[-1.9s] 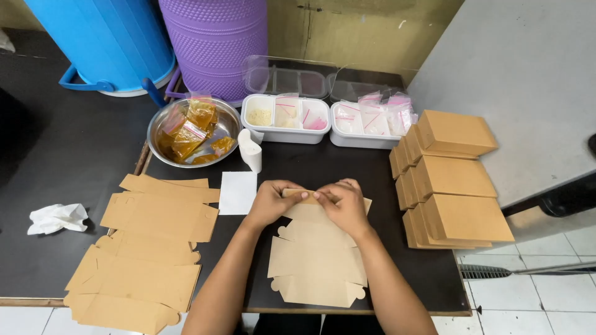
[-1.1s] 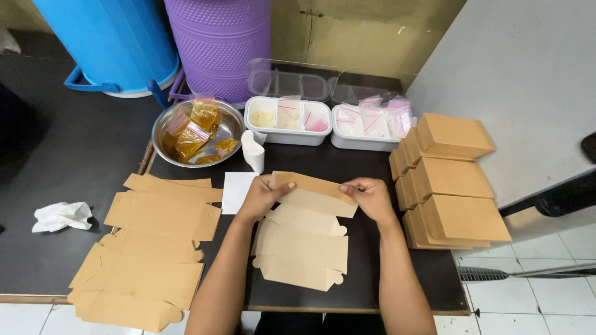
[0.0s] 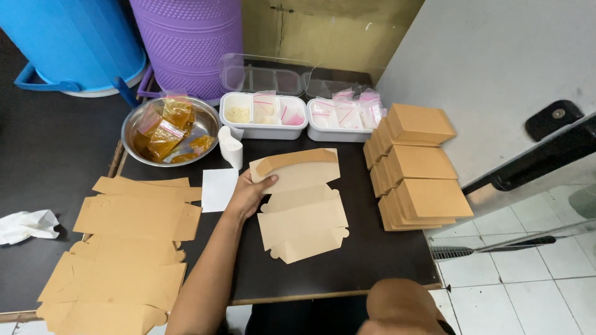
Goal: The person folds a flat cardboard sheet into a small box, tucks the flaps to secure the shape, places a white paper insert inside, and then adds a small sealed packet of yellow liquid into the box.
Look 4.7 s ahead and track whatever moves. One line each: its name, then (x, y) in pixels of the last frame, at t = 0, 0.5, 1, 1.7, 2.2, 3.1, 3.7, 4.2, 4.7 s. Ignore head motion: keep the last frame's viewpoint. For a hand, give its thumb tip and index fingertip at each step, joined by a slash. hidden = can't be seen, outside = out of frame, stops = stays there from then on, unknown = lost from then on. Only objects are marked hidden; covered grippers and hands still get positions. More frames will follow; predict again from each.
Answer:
brown cardboard box blank: (299, 200) (289, 204) (294, 213) (297, 220) (297, 225) (300, 227) (297, 227) (299, 214) (303, 220)
left hand: (280, 176)/(273, 162) (266, 166)/(266, 162) (281, 171)/(276, 165) (273, 172)/(269, 178) (282, 181)/(277, 182) (278, 180)/(274, 184) (275, 176)/(272, 184) (267, 163)/(267, 172) (285, 170)/(280, 175)
right hand: outside (318, 175)/(328, 150) (326, 167)/(329, 167) (345, 161)/(326, 167) (324, 178)/(326, 176) (323, 173)/(324, 175) (322, 176)/(322, 176) (345, 161)/(324, 166) (321, 175)/(321, 179)

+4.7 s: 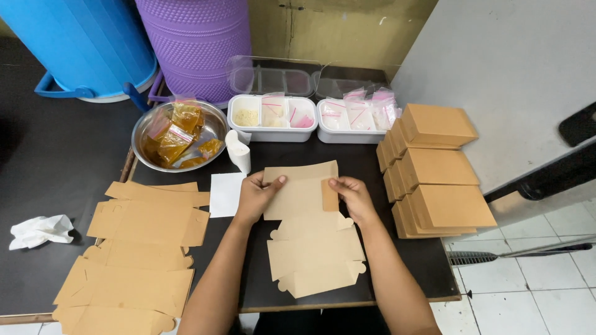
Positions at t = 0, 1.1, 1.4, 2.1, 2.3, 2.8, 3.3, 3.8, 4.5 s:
brown cardboard box blank: (309, 227) (299, 211) (305, 219) (310, 226) (311, 233) (313, 240) (312, 235) (311, 237) (309, 221)
left hand: (290, 176)/(286, 180) (274, 170)/(272, 171) (285, 177)/(282, 175) (258, 162)/(281, 168) (275, 175)/(283, 173) (282, 183)/(282, 180) (289, 184)/(287, 179) (285, 179)/(285, 176) (276, 180)/(287, 174)
right hand: (329, 180)/(328, 184) (320, 193)/(323, 192) (329, 184)/(331, 187) (332, 176)/(332, 179) (326, 178)/(329, 186) (326, 184)/(328, 190) (331, 181)/(331, 187) (328, 184)/(329, 190) (338, 174)/(335, 176)

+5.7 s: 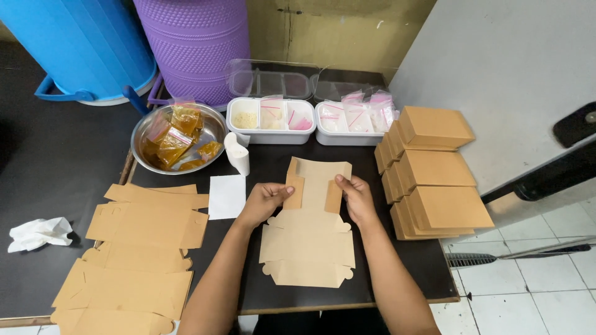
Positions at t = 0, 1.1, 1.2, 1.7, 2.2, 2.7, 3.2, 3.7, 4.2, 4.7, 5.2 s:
brown cardboard box blank: (309, 221) (312, 220) (312, 218) (310, 221) (307, 227) (303, 222) (300, 225) (313, 201) stops
left hand: (295, 190)/(299, 191) (293, 207)/(295, 208) (290, 206)/(292, 207) (298, 195)/(302, 196) (288, 183)/(297, 184) (278, 178)/(285, 181) (271, 177)/(277, 177) (278, 184)/(290, 182) (294, 196)/(296, 195) (293, 204)/(293, 201) (294, 198)/(294, 198)
right hand: (336, 176)/(336, 180) (341, 174)/(340, 178) (343, 175)/(342, 179) (336, 174)/(335, 179) (326, 178)/(327, 184) (325, 186)/(325, 189) (320, 189)/(320, 193) (347, 173)/(344, 174) stops

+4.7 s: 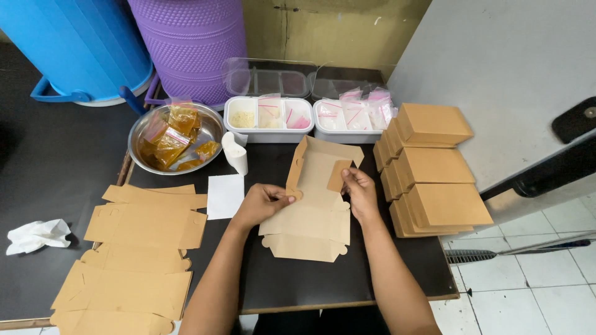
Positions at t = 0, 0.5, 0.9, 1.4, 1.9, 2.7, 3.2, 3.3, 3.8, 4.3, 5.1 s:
brown cardboard box blank: (312, 199) (311, 199) (309, 201) (303, 210) (293, 212) (296, 209) (295, 205) (294, 205) (293, 204) (292, 202) (294, 187)
left hand: (292, 203)/(292, 200) (293, 197)/(293, 197) (285, 192)/(290, 195) (295, 193)/(285, 166) (279, 177)/(275, 185) (279, 175)/(278, 188) (273, 170)/(278, 180) (271, 169)/(277, 179) (269, 168)/(275, 177) (263, 173)/(269, 179) (264, 173)/(269, 173)
right hand: (344, 170)/(342, 171) (344, 171)/(341, 171) (340, 172)/(338, 173) (329, 178)/(328, 179) (333, 175)/(325, 180) (315, 202)/(316, 196) (316, 194)/(319, 200) (313, 200)/(318, 204) (308, 205)/(316, 207) (311, 198)/(316, 202) (333, 176)/(332, 160)

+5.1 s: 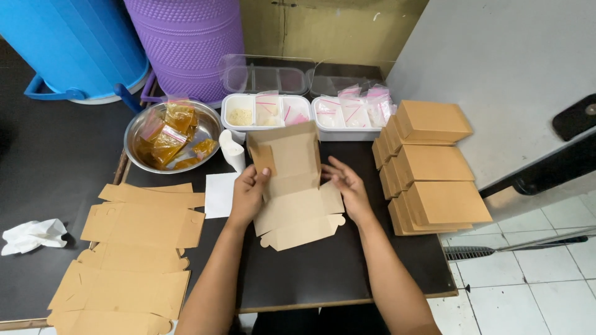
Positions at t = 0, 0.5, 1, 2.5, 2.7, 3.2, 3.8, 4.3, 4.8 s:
brown cardboard box blank: (292, 185) (286, 178) (295, 182) (296, 187) (296, 189) (300, 195) (298, 192) (324, 176) (313, 178)
left hand: (261, 172)/(266, 171) (256, 163)/(261, 158) (269, 173)/(271, 176) (267, 176)/(270, 178) (268, 176)/(271, 179) (282, 174)/(287, 178) (276, 177)/(280, 181) (276, 183)/(291, 177) (297, 186)/(297, 188)
right hand: (331, 174)/(330, 158) (321, 188)/(313, 189) (316, 188)/(317, 194) (315, 193)/(319, 200) (316, 192)/(319, 196) (330, 181)/(319, 182) (340, 173)/(325, 175) (349, 162)/(343, 163) (338, 166)/(334, 167)

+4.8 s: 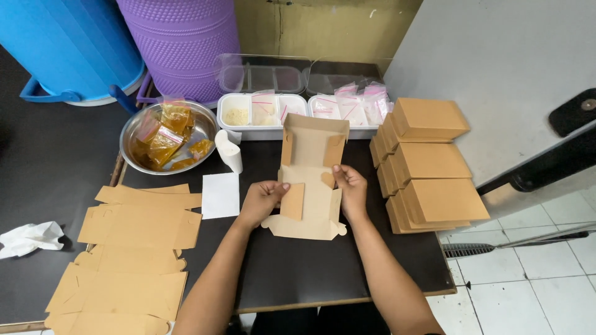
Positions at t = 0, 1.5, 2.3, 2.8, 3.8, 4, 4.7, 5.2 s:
brown cardboard box blank: (310, 177) (320, 177) (316, 181) (308, 180) (331, 164) (331, 163) (333, 162) (325, 173)
left hand: (293, 186)/(294, 188) (300, 217)/(297, 218) (298, 197)/(300, 199) (288, 191)/(287, 198) (294, 193)/(300, 196) (294, 196)/(298, 199) (293, 198)/(296, 199) (273, 174)/(290, 177)
right hand: (335, 165)/(331, 166) (344, 162)/(339, 168) (339, 164)/(335, 169) (331, 170)/(330, 173) (354, 161)/(351, 165) (356, 160)/(352, 164) (358, 160)/(354, 163) (342, 164)/(339, 167)

